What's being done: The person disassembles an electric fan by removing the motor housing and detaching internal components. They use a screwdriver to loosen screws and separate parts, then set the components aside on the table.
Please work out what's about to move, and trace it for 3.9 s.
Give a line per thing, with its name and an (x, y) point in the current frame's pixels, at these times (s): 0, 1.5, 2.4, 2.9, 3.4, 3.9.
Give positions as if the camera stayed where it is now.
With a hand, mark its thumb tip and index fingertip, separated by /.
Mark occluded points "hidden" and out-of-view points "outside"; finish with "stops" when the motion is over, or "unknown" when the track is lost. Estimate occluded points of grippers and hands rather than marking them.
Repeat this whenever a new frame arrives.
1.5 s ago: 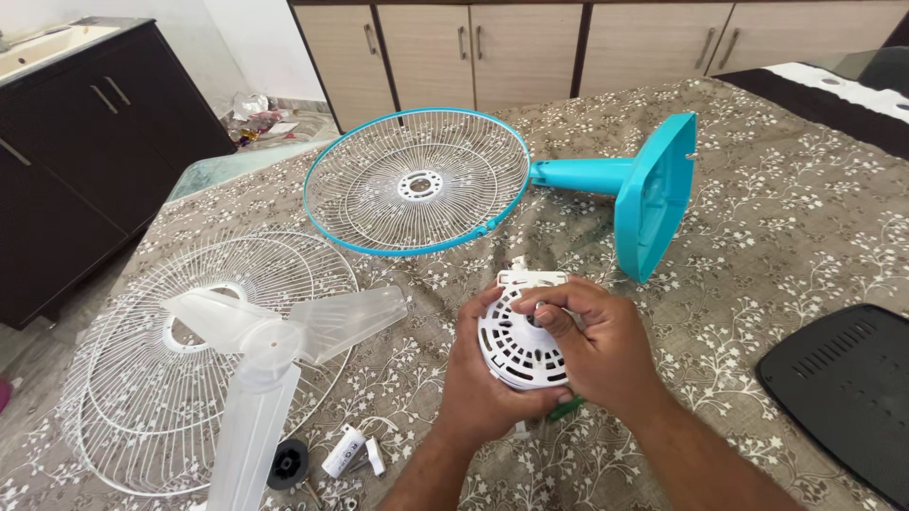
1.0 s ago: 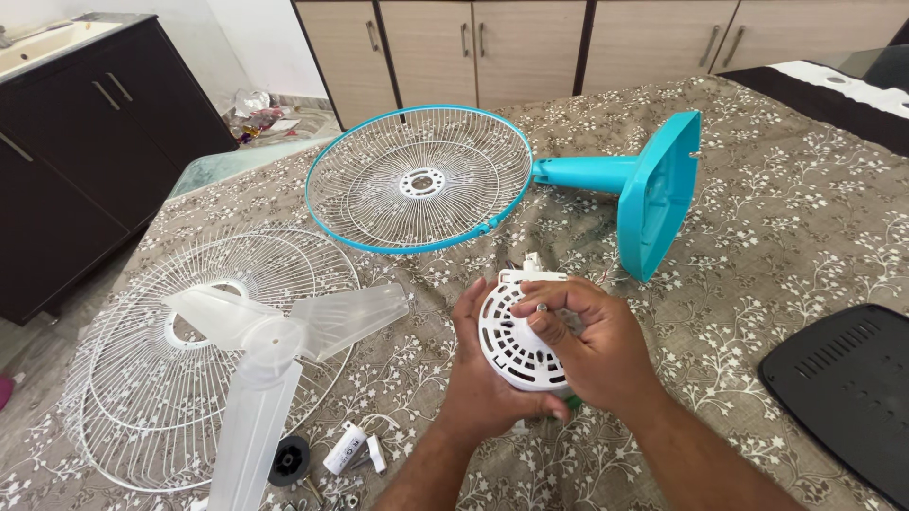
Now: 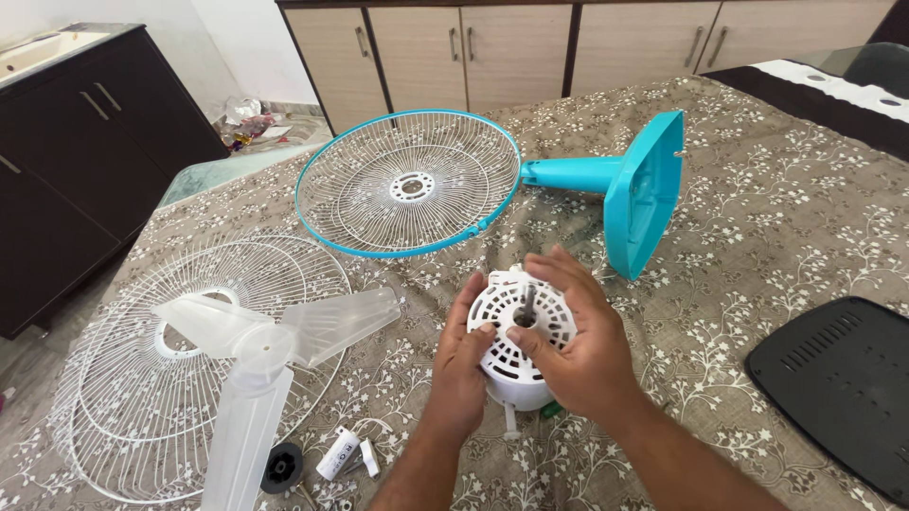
white fan motor housing with vented cover: (521, 342) (529, 343) (567, 356) (584, 363) (580, 360) (525, 346)
left hand: (487, 330)/(482, 278) (491, 298)/(503, 272) (535, 320)/(530, 291) (560, 325)/(548, 292) (546, 326)/(537, 276) (485, 315)/(492, 275)
right hand: (512, 332)/(530, 272) (543, 275)/(532, 274) (542, 289)/(543, 302) (565, 295)/(582, 307) (558, 295)/(563, 304) (563, 279)/(529, 279)

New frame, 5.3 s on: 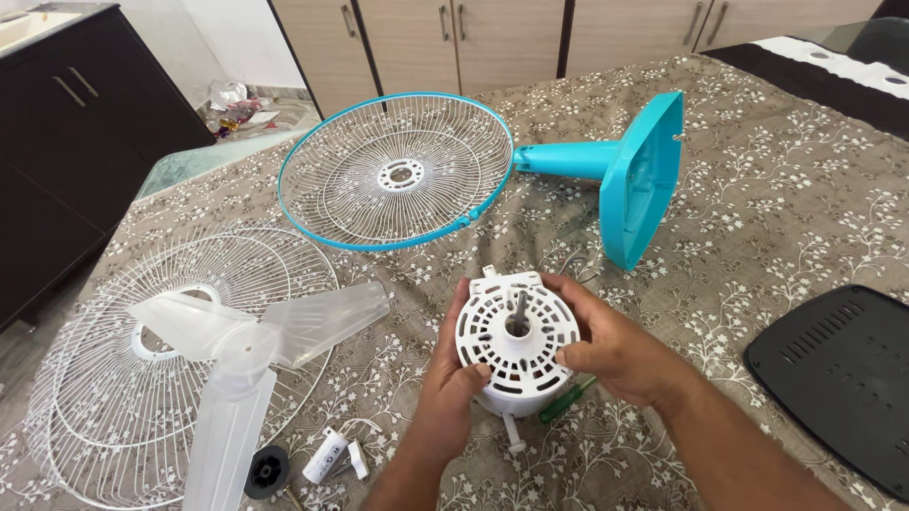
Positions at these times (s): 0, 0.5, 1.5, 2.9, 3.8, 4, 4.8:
left hand: (484, 378)/(466, 284) (478, 364)/(468, 280) (480, 374)/(467, 279) (450, 324)/(473, 295) (443, 383)/(449, 362) (446, 386)/(459, 375) (421, 467)/(416, 485)
right hand: (553, 355)/(539, 282) (562, 346)/(539, 282) (560, 348)/(538, 288) (585, 307)/(532, 301) (591, 320)/(573, 316) (585, 325)/(570, 321) (526, 484)/(556, 482)

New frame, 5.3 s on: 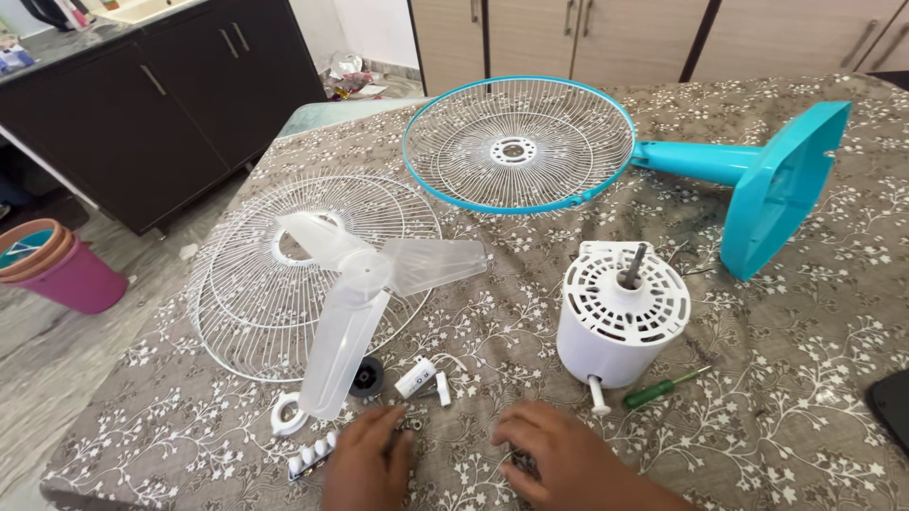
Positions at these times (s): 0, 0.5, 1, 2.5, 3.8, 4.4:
left hand: (409, 439)/(399, 409) (455, 440)/(443, 391) (445, 426)/(447, 407) (446, 406)/(444, 380) (485, 429)/(488, 409) (438, 408)/(433, 392)
right hand: (504, 474)/(501, 443) (490, 481)/(487, 445) (497, 471)/(499, 446) (558, 383)/(497, 415) (567, 385)/(498, 409) (568, 384)/(500, 408)

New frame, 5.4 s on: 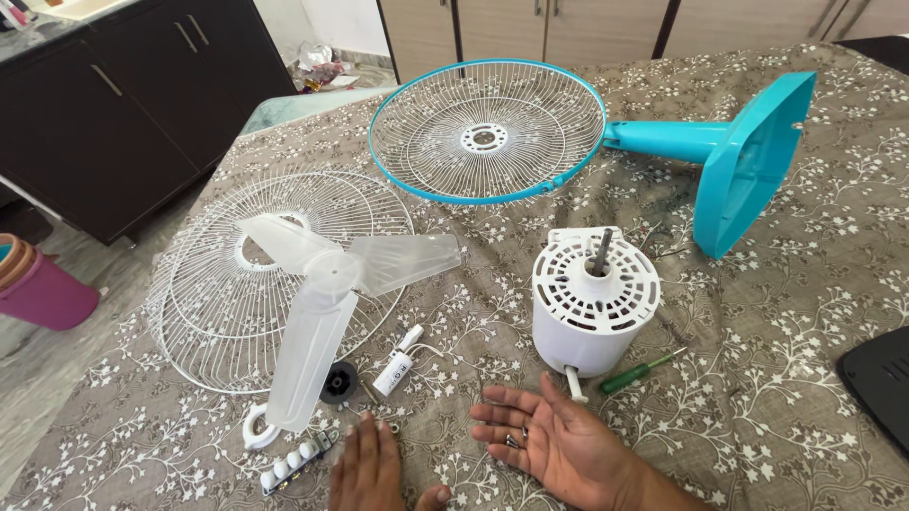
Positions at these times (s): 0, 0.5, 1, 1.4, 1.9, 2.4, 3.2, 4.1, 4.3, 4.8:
left hand: (440, 483)/(377, 424) (469, 446)/(435, 388) (535, 398)/(523, 376) (517, 345)/(497, 324) (516, 350)/(497, 336) (515, 350)/(503, 345) (504, 323)/(502, 318) (609, 276)/(605, 267) (610, 273)/(607, 269) (602, 274)/(593, 278)
right hand: (549, 369)/(487, 395) (586, 352)/(495, 393) (680, 389)/(627, 398) (697, 380)/(744, 323) (861, 354)/(849, 338) (766, 378)/(768, 362) (791, 373)/(799, 365) (783, 378)/(783, 367) stops

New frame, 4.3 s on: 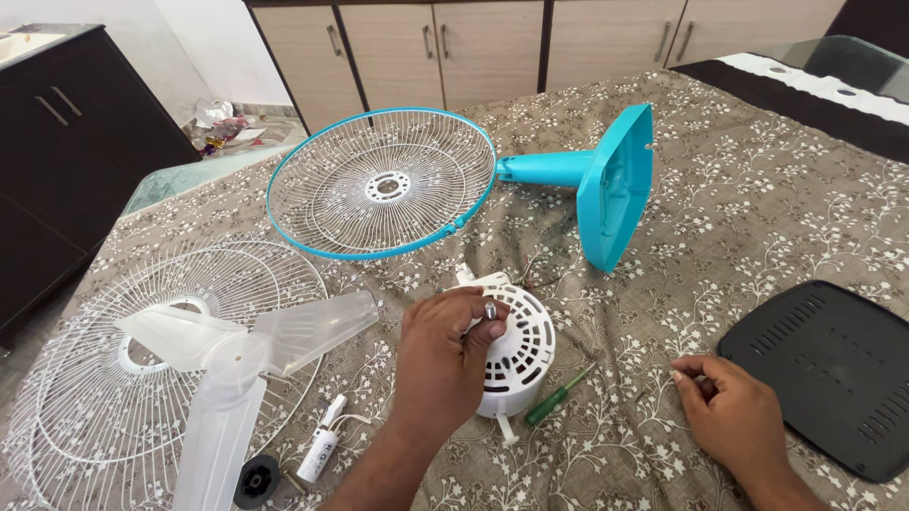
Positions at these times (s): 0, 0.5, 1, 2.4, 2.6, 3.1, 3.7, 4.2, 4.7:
left hand: (501, 321)/(500, 316) (496, 321)/(490, 326) (509, 322)/(504, 327) (528, 312)/(523, 319) (525, 308)/(522, 321) (521, 306)/(519, 325) (522, 304)/(520, 323) (525, 307)/(527, 317) (526, 309)/(528, 320)
right hand: (678, 377)/(677, 365) (678, 377)/(677, 364) (629, 351)/(629, 336) (536, 358)/(537, 347) (536, 355)/(537, 346) (536, 364)/(528, 350) (533, 364)/(528, 350) (539, 367)/(529, 353) (537, 372)/(526, 358)

